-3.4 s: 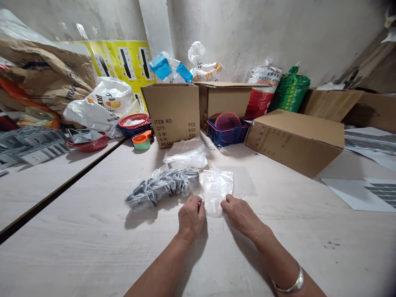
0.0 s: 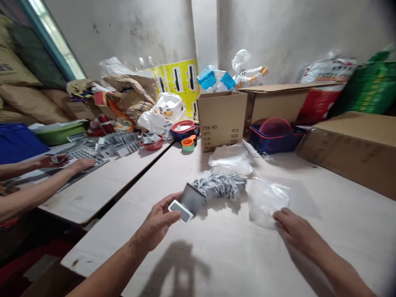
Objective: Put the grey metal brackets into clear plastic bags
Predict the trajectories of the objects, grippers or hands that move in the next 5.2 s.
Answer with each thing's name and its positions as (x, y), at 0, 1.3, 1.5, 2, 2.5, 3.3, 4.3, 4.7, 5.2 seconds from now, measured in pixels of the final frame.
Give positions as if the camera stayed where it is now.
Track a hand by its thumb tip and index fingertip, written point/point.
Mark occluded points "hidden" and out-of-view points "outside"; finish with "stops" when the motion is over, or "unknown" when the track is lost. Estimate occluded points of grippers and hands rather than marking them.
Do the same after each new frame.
grey metal bracket: (187, 204) (275, 242) (278, 250) (279, 248) (277, 246) (272, 242) (293, 270) (313, 285) (312, 275)
clear plastic bag: (269, 203) (269, 203) (269, 203) (269, 203) (270, 204) (300, 235) (314, 271) (296, 257) (282, 248)
left hand: (180, 211)/(184, 195) (262, 229)/(253, 212) (263, 239)/(255, 215) (263, 232)/(267, 231) (265, 232)/(267, 240) (264, 223)/(266, 231) (297, 266)/(277, 241) (291, 244)/(282, 246) (284, 260)/(279, 274)
right hand: (282, 221)/(277, 224) (286, 224)/(263, 209) (289, 228)/(260, 213) (278, 233)/(273, 236) (291, 227)/(273, 221) (304, 257)/(288, 244) (299, 282)/(292, 275) (324, 293)/(317, 291) (321, 280)/(327, 291)

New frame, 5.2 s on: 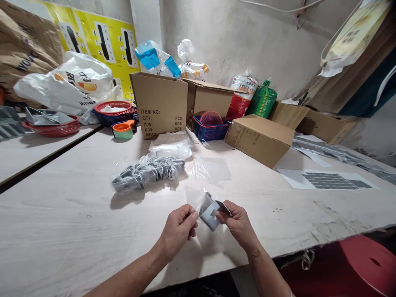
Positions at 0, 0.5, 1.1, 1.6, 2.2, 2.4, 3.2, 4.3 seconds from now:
grey metal bracket: (212, 212) (208, 215) (197, 215) (190, 211) (194, 215) (194, 216) (192, 221) (196, 212)
clear plastic bag: (199, 205) (199, 212) (193, 213) (187, 210) (193, 213) (193, 214) (195, 216) (194, 211)
left hand: (198, 211)/(195, 221) (197, 227)/(194, 229) (191, 219)/(188, 222) (185, 214)/(182, 219) (186, 220)/(184, 222) (187, 219)/(186, 220) (181, 214)/(178, 223) (176, 199)/(175, 207)
right hand: (218, 214)/(219, 219) (212, 215)/(212, 220) (204, 228)/(203, 222) (207, 213)/(209, 220) (205, 210)/(209, 217) (204, 211)/(208, 218) (210, 213)/(208, 220) (207, 197)/(201, 198)

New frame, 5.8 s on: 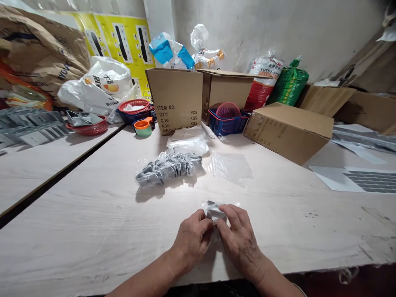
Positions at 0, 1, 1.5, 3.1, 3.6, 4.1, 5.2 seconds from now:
grey metal bracket: (214, 213) (203, 164) hidden hidden hidden hidden hidden
clear plastic bag: (215, 212) (203, 164) hidden hidden hidden hidden hidden
bunch of bagged grey brackets: (169, 168) (172, 166) (172, 172) hidden hidden outside outside
left hand: (210, 227)/(216, 232) (179, 151)/(174, 151) (182, 160)/(180, 160) unknown
right hand: (220, 224)/(215, 220) (201, 165)/(199, 159) (186, 174)/(188, 166) unknown

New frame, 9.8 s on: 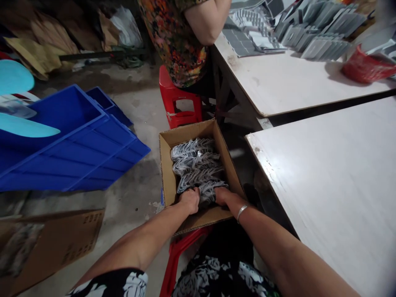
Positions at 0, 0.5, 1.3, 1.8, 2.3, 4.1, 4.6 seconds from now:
left hand: (194, 209)/(196, 191) (194, 209)/(196, 191) (193, 212)/(195, 192) (192, 204)/(190, 199) (191, 207)/(192, 195) (195, 203)/(193, 199) (195, 204)/(192, 200)

